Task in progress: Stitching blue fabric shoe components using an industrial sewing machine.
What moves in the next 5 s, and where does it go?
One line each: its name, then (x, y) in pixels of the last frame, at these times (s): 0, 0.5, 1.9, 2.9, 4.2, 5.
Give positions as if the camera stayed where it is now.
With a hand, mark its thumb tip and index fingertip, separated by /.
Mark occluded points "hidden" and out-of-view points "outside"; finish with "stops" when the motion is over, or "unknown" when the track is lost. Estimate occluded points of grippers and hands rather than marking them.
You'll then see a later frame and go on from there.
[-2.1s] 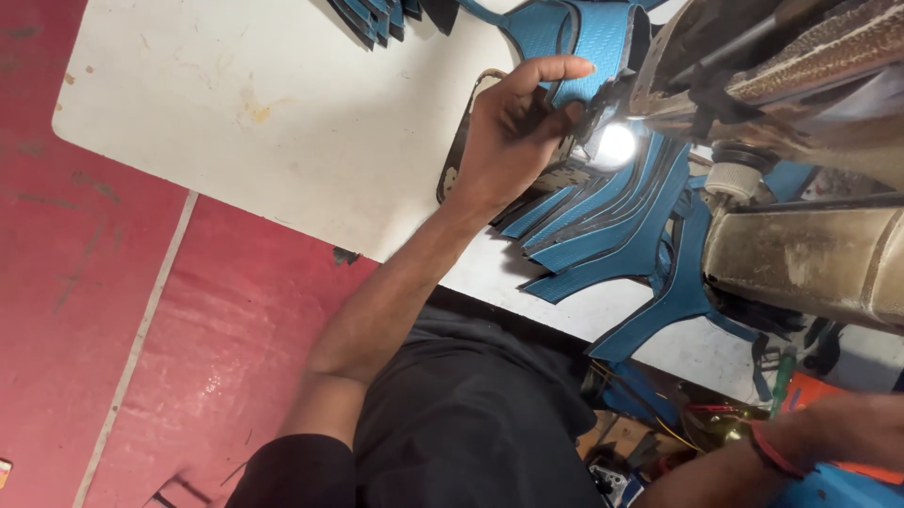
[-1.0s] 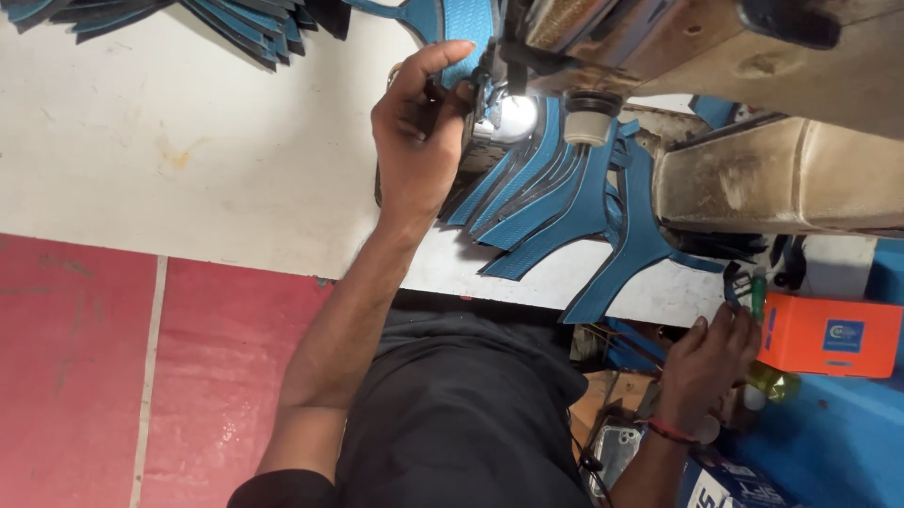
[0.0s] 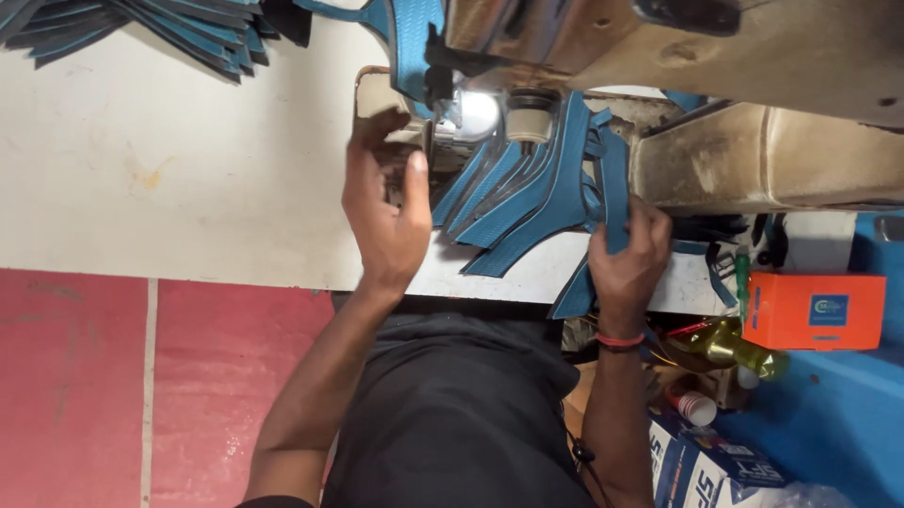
blue Y-shaped shoe upper piece: (613, 226) (623, 229) (620, 233) (556, 258) (406, 248) (410, 217)
left hand: (420, 158)/(396, 115) (451, 196)/(447, 173) (573, 316)/(585, 279) (486, 338)/(495, 308) (384, 152)/(373, 113) (385, 56)/(380, 24)
right hand: (602, 227)/(630, 197) (644, 255)/(669, 238) (704, 264)/(696, 249) (689, 247)/(681, 235) (779, 262)/(791, 258) (402, 184)/(423, 149)

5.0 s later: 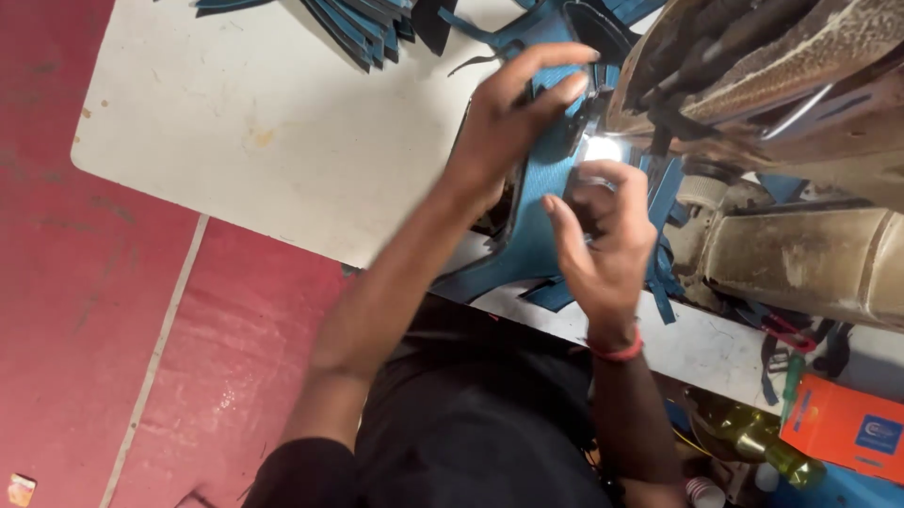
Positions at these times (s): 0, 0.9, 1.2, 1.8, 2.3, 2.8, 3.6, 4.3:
blue Y-shaped shoe upper piece: (537, 233) (532, 213) (529, 215) (542, 171) (550, 123) (543, 96) (487, 111) (522, 116)
left hand: (579, 84)/(584, 55) (540, 242)/(505, 166) (535, 255)/(495, 173) (526, 215)/(517, 194) (537, 171)/(536, 138) (541, 150)/(551, 113) (540, 167)/(526, 134) (542, 180)/(549, 141)
right hand: (556, 202)/(590, 176) (559, 190)/(570, 160) (555, 191)/(566, 165) (550, 191)/(562, 166) (537, 215)/(551, 176) (545, 188)/(547, 164) (855, 336)/(868, 334) (875, 344)/(900, 363)

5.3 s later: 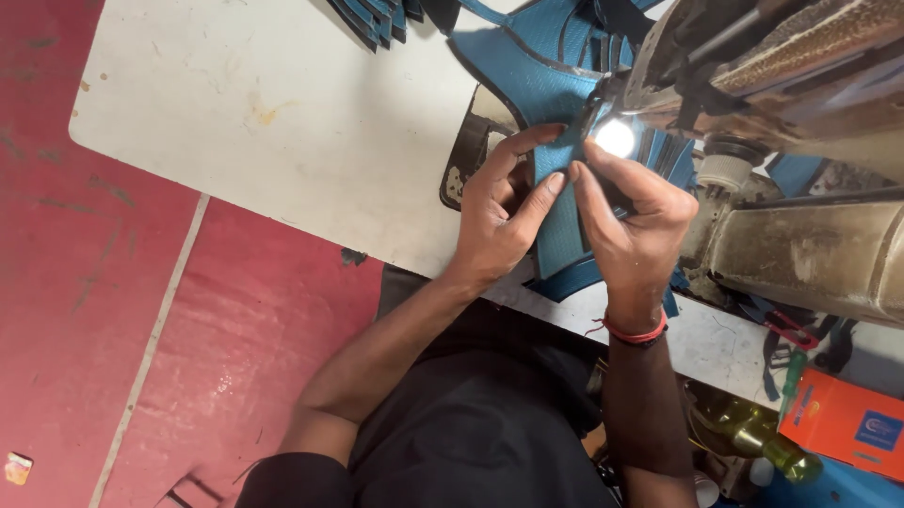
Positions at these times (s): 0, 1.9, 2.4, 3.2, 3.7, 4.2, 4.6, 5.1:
blue Y-shaped shoe upper piece: (554, 120) (557, 60) (570, 50) (633, 133) (537, 218) (540, 205) (551, 174) (558, 158)
left hand: (556, 180)/(553, 132) (574, 127)/(579, 77) (581, 125)/(591, 72) (600, 33)/(631, 0) (562, 187)/(571, 126) (540, 179)/(541, 120) (539, 188)/(539, 125) (549, 157)/(545, 103)

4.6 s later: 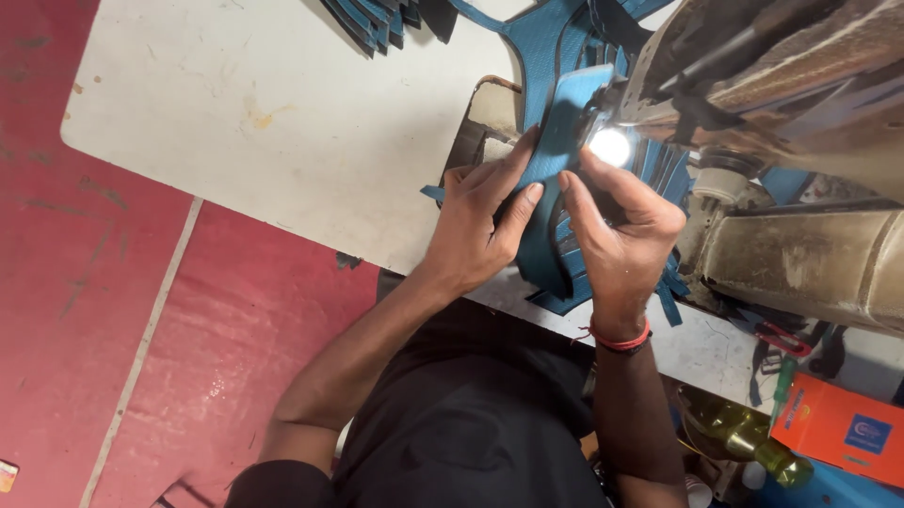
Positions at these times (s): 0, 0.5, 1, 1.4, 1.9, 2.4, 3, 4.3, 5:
blue Y-shaped shoe upper piece: (548, 176) (554, 161) (558, 125) (574, 98) (584, 69) (606, 43) (627, 34) (541, 36) (541, 36)
blue Y-shaped shoe upper piece: (654, 264) (654, 264) (654, 264) (654, 264) (654, 264) (654, 264) (654, 264) (540, 236) (540, 221)
left hand: (536, 190)/(535, 127) (545, 159)/(541, 105) (548, 175)/(532, 114) (540, 197)/(548, 157) (553, 161)/(561, 117) (584, 107)/(592, 60) (600, 108)/(608, 62) (557, 160)/(558, 122) (570, 105)/(569, 50)
right hand: (569, 177)/(584, 146) (569, 179)/(583, 150) (573, 174)/(585, 148) (575, 176)/(588, 146) (574, 194)/(587, 162) (893, 373)/outside (698, 228)/(730, 206) (901, 345)/(896, 344) (596, 215)/(633, 184)

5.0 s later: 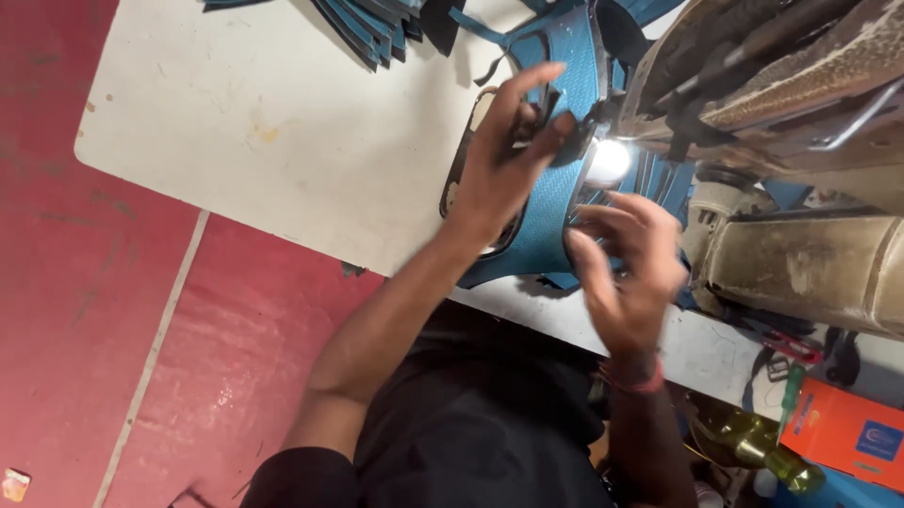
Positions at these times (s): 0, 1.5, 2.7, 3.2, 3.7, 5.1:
blue Y-shaped shoe upper piece: (540, 233) (535, 211) (559, 97) (532, 127) (516, 101) (540, 152)
left hand: (564, 123)/(562, 72) (545, 243)/(533, 184) (559, 153)/(566, 118) (565, 172)/(547, 147) (553, 156)/(545, 124) (559, 195)/(561, 152)
right hand: (592, 228)/(626, 197) (566, 194)/(578, 167) (556, 200)/(562, 166) (602, 194)/(586, 159) (881, 372)/(893, 383) (568, 204)/(584, 163)

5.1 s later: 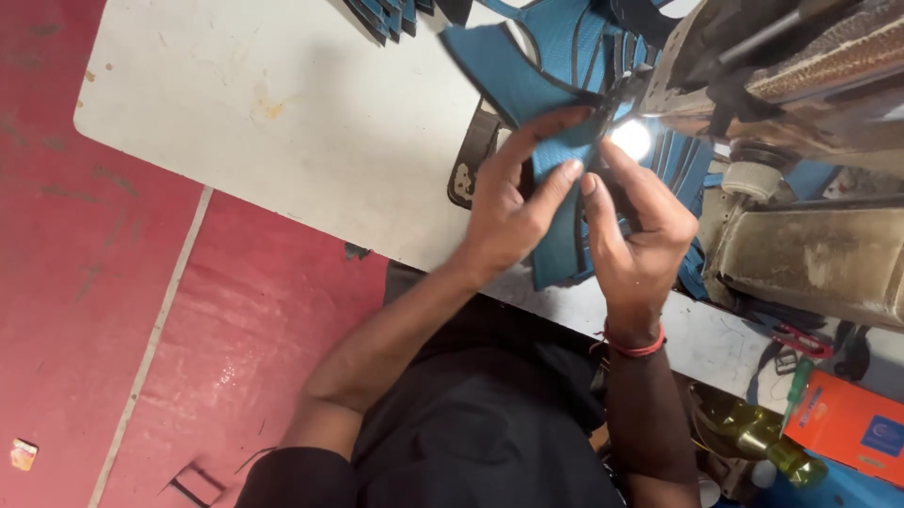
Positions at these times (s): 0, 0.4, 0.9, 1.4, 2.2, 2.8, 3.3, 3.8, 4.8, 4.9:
blue Y-shaped shoe upper piece: (554, 124) (561, 116) (584, 86) (582, 84) (572, 43) (579, 37) (627, 122) (543, 205) (559, 163) (562, 152)
left hand: (575, 167)/(580, 119) (564, 191)/(564, 141) (544, 185)/(552, 135) (556, 142)/(586, 79) (585, 119)/(594, 66) (595, 112)/(605, 61) (603, 35)/(613, 28) (558, 183)/(569, 124) (551, 167)/(552, 105) (553, 165)/(552, 105)

